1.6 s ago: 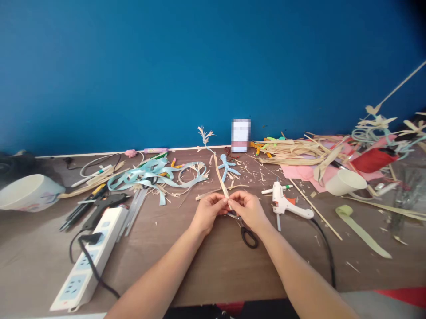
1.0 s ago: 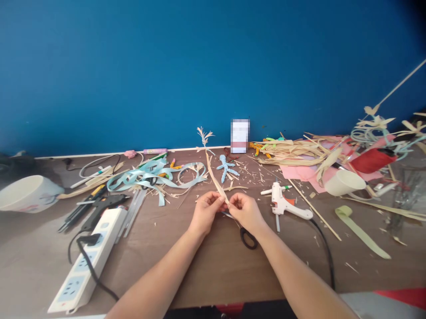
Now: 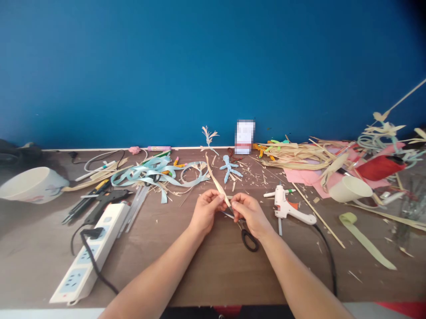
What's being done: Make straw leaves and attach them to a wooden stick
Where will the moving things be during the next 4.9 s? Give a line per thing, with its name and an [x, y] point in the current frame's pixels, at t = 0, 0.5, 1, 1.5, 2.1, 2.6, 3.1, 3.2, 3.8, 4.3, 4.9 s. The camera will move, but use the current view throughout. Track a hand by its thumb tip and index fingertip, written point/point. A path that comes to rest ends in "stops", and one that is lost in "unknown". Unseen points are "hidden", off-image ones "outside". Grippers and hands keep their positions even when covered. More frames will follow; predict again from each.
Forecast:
pale straw strip for a leaf: [219, 187] [218, 189] [214, 194] [213, 191] [216, 190] [215, 187] [213, 187] [212, 188] [222, 187] [226, 190] [227, 193]
left hand: [224, 196]/[223, 197] [223, 196]/[223, 197] [212, 189]/[211, 192] [205, 185]/[207, 184] [221, 193]/[221, 198] [228, 200]/[227, 202] [221, 193]/[221, 197] [219, 191]/[219, 196] [228, 199]/[226, 199] [229, 201]/[227, 201] [227, 200]/[228, 204]
right hand: [231, 203]/[234, 206] [228, 211]/[232, 214] [230, 216]/[233, 219] [228, 214]/[232, 217] [226, 207]/[228, 212] [229, 206]/[232, 212] [226, 209]/[231, 215] [226, 210]/[231, 215] [225, 204]/[230, 211] [227, 201]/[230, 204] [229, 199]/[232, 206]

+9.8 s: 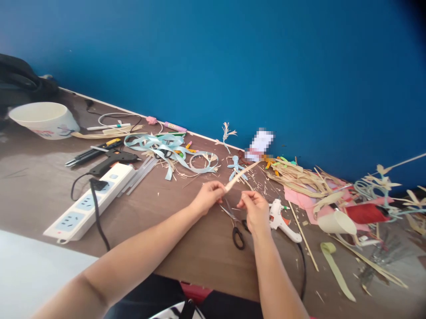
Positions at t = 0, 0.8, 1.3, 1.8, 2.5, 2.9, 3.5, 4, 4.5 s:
pale straw strip for a leaf: [232, 183] [225, 173] [233, 178] [235, 186] [224, 176] [224, 174] [227, 177] stops
black-handled scissors: [236, 229] [253, 214] [239, 192] [244, 189] [242, 193] [232, 206] [231, 207] [232, 208] [234, 210]
left hand: [228, 190]/[225, 193] [223, 182]/[221, 185] [229, 188]/[227, 191] [233, 194]/[229, 197] [225, 184]/[222, 187] [224, 181]/[221, 185] [227, 185]/[224, 189] stops
right hand: [244, 194]/[245, 195] [247, 219]/[248, 219] [230, 190]/[234, 187] [233, 192]/[238, 189] [233, 193]/[236, 192] [223, 210]/[224, 209] [224, 211]/[227, 217] [224, 210]/[231, 218] [226, 211]/[234, 221]

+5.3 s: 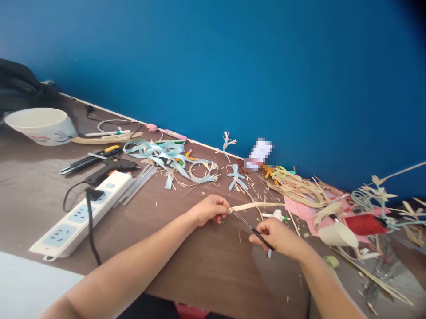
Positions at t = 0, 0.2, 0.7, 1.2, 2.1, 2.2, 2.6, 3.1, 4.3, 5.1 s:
pale straw strip for a leaf: [244, 206] [245, 210] [239, 202] [238, 204] [223, 196] [223, 196] [228, 202] [228, 204] [228, 198] [232, 206]
black-handled scissors: [256, 232] [257, 231] [254, 227] [251, 227] [245, 227] [247, 226] [242, 207] [240, 208] [248, 247] [245, 241]
left hand: [231, 212]/[228, 212] [232, 209]/[229, 209] [230, 199]/[230, 200] [228, 197]/[227, 199] [227, 198]/[226, 199] [227, 197]/[226, 199] [234, 207]/[232, 208] [231, 202]/[229, 204] [229, 196]/[226, 200] [234, 203]/[232, 209]
right hand: [248, 240]/[264, 245] [249, 238]/[265, 243] [244, 230]/[259, 237] [242, 230]/[258, 237] [236, 230]/[250, 240] [238, 224]/[249, 236] [230, 208]/[234, 206] [230, 211]/[230, 213] [248, 249]/[241, 265] [245, 242]/[239, 260]

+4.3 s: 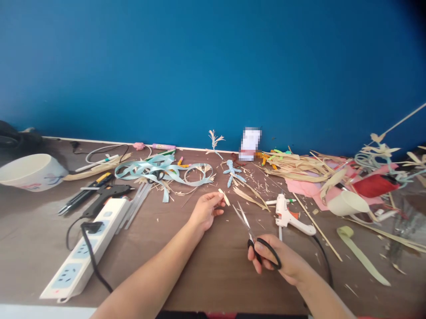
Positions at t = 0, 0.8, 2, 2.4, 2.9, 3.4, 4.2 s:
pale straw strip for a leaf: [224, 197] [230, 203] [231, 205] [231, 205] [233, 210] stops
left hand: [224, 194]/[224, 198] [230, 200]/[231, 206] [231, 203]/[229, 208] [231, 202]/[227, 207] [233, 207]/[229, 211] [233, 209]/[228, 213] [233, 211]/[229, 216]
right hand: [252, 243]/[251, 260] [249, 237]/[247, 255] [255, 239]/[257, 258] stops

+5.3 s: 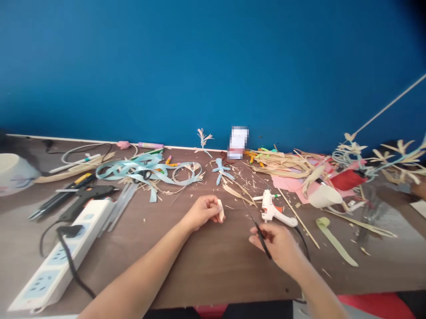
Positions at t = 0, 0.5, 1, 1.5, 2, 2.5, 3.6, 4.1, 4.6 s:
pale straw strip for a leaf: [221, 210] [219, 211] [223, 203] [216, 200] [211, 197] [213, 198] [217, 191] [220, 188] [217, 194]
black-handled scissors: hidden [230, 200] [236, 194] [237, 194] [224, 213] [225, 211] hidden hidden [229, 209]
left hand: [224, 207]/[219, 209] [222, 211]/[219, 211] [224, 209]/[221, 208] [220, 197]/[217, 200] [214, 193]/[211, 194] [217, 194]/[213, 195] [219, 195]/[214, 193] [220, 194]/[218, 191] [221, 192]/[216, 191]

